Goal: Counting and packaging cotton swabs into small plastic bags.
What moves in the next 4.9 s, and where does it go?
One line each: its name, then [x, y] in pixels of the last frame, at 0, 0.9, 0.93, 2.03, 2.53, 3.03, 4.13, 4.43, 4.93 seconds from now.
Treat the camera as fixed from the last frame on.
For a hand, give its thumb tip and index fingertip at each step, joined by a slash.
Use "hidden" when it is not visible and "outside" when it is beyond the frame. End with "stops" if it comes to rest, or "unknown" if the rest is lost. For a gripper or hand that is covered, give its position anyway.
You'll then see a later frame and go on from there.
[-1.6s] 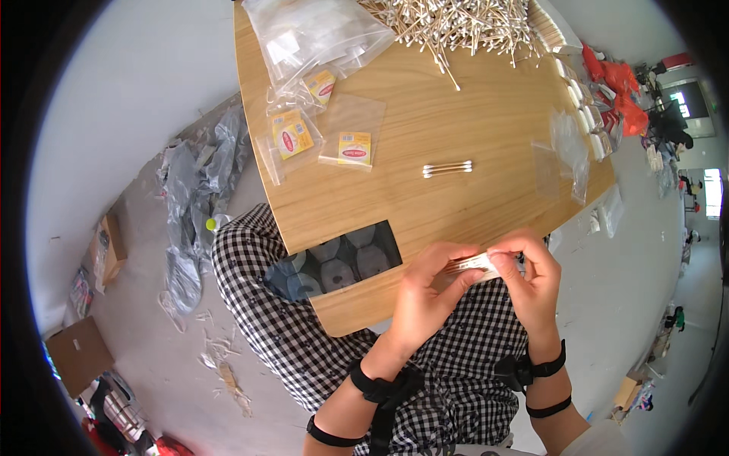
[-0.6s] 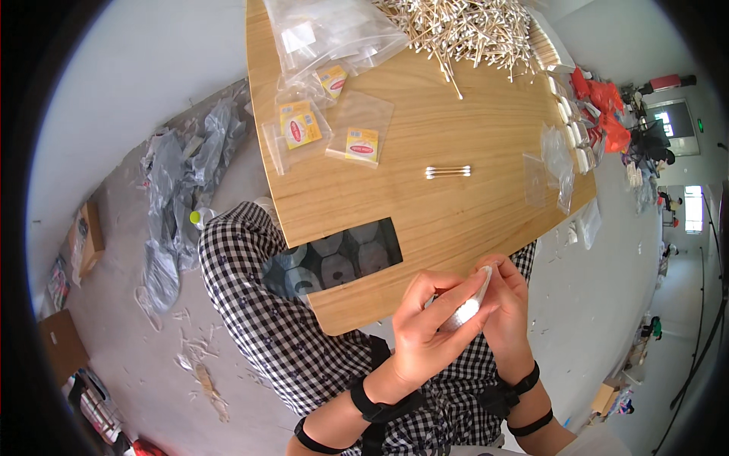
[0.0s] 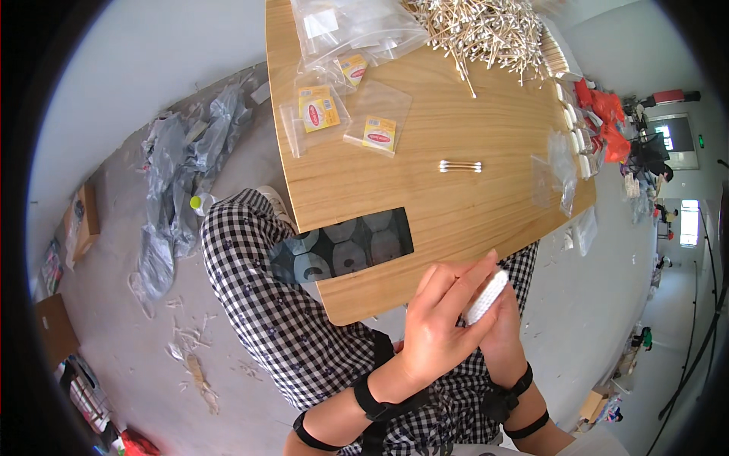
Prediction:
small bag filled with cotton swabs: [485, 296] [480, 313] [479, 312] [479, 321] [477, 316] [475, 307] [476, 314] stops
left hand: [492, 295]/[490, 262] [487, 323]/[488, 298] [487, 324]/[489, 298] [482, 320]/[492, 300] [482, 325]/[491, 303] [482, 319]/[483, 288] [485, 326]/[493, 303] [486, 331]/[490, 303] [487, 333]/[496, 309]
right hand: [488, 266]/[478, 269] [491, 323]/[502, 300] [491, 322]/[503, 300] [502, 318]/[510, 304] [504, 311]/[511, 301] [502, 310]/[508, 292] [506, 312]/[509, 305] [504, 316]/[508, 307] [505, 319]/[512, 311]

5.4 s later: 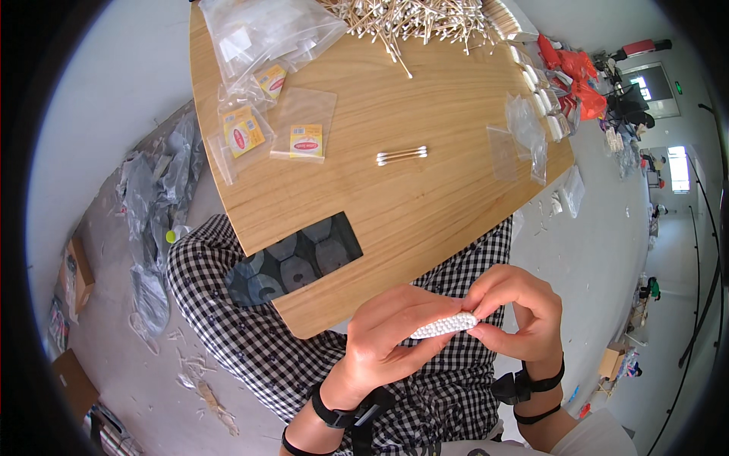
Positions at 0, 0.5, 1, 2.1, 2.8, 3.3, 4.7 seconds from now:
small bag filled with cotton swabs: [444, 326] [440, 322] [437, 318] [437, 318] [440, 323] [423, 321] [409, 239]
left hand: [453, 328]/[459, 307] [448, 325]/[453, 304] [448, 321]/[451, 303] [447, 323]/[451, 300] [453, 329]/[458, 306] [445, 322]/[453, 300] [412, 246]/[418, 237]
right hand: [469, 330]/[477, 314] [466, 320]/[474, 312] [466, 314]/[470, 307] [467, 309]/[467, 297] [470, 313]/[474, 302] [464, 311]/[466, 301] [440, 243]/[445, 237]

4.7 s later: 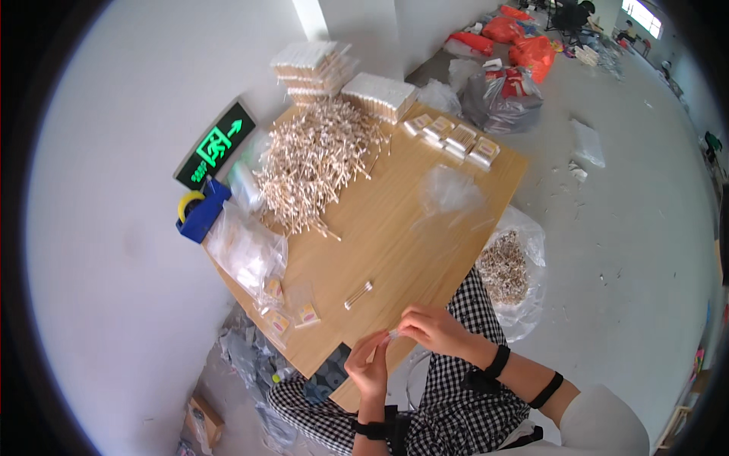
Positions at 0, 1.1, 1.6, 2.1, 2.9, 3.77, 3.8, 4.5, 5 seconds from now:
small bag filled with cotton swabs: [391, 336] [503, 166] stops
empty clear plastic bag: hidden [462, 214] [403, 363] [384, 408] [381, 415] [366, 402] [364, 407] [314, 403] [316, 396]
left hand: [388, 342]/[386, 337] [343, 409]/[337, 399] [400, 379]/[393, 366] [380, 408]/[385, 408] [383, 409]/[387, 406] [382, 400]/[352, 386] [383, 401]/[353, 384] [327, 402]/[309, 398] [332, 399]/[306, 374]
right hand: [402, 334]/[403, 329] [475, 211]/[484, 197] [403, 358]/[403, 351] [399, 423]/[386, 399] [390, 416]/[386, 408] [369, 396]/[371, 385] [366, 402]/[367, 391] [383, 387]/[380, 375] [395, 375]/[389, 358]

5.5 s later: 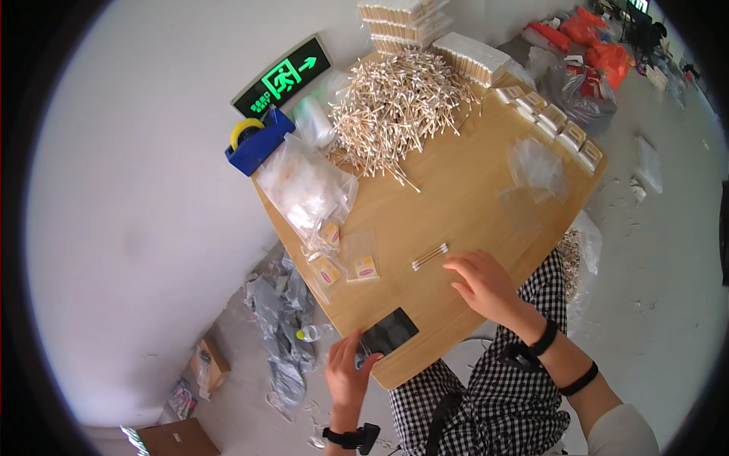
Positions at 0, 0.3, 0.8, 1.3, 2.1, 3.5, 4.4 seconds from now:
few cotton swabs side by side: [429, 256] [428, 258] [435, 272] [441, 268] hidden hidden hidden
loose handful of cotton swabs: hidden hidden [356, 125] [417, 193] [433, 230] [449, 230] [451, 195]
left hand: [380, 360]/[359, 332] [387, 320]/[377, 291] [370, 133]/[341, 122] [406, 211]/[407, 196] [433, 250]/[413, 221] [416, 265]/[417, 259] [424, 292]/[422, 278]
right hand: [457, 283]/[451, 264] [429, 261]/[430, 259] [439, 276]/[439, 274] [451, 273]/[449, 270] [452, 252]/[436, 214] [458, 235]/[442, 224] [452, 288]/[444, 267]

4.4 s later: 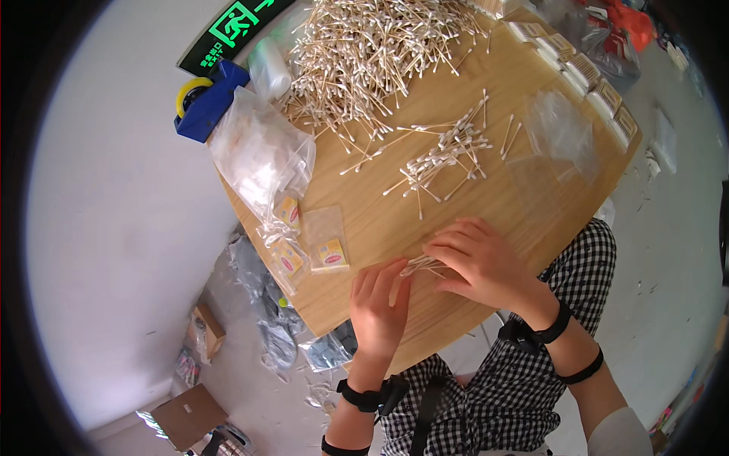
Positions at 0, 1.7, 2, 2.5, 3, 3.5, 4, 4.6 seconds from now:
small batch of cotton swabs: [424, 266] [453, 258] [436, 258] [432, 256] [439, 258] [435, 263] [443, 278] [422, 279]
left hand: [407, 280]/[403, 264] [473, 289]/[423, 249] [460, 291]/[408, 247] [471, 282]/[413, 245] unknown
right hand: [442, 277]/[431, 253] [476, 227]/[471, 209] [479, 227]/[467, 207] [458, 236]/[440, 212] [458, 251]/[451, 239] [613, 247]/[613, 243] [502, 275]/[495, 260] [468, 265]/[456, 227]

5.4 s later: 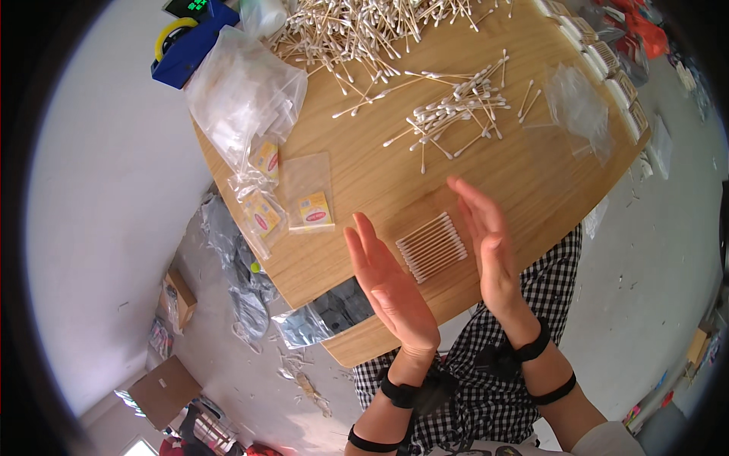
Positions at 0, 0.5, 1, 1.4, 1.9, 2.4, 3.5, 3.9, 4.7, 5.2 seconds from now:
left hand: [369, 288]/[346, 226] [426, 294]/[342, 237] [484, 280]/[420, 229] unknown
right hand: [493, 234]/[460, 181] [520, 216]/[507, 184] [480, 247]/[476, 257] [483, 242]/[474, 251] [483, 242]/[470, 242] [480, 239]/[467, 237] [479, 215]/[463, 222] [480, 213]/[466, 218] [467, 221]/[471, 219] [458, 225]/[462, 223]

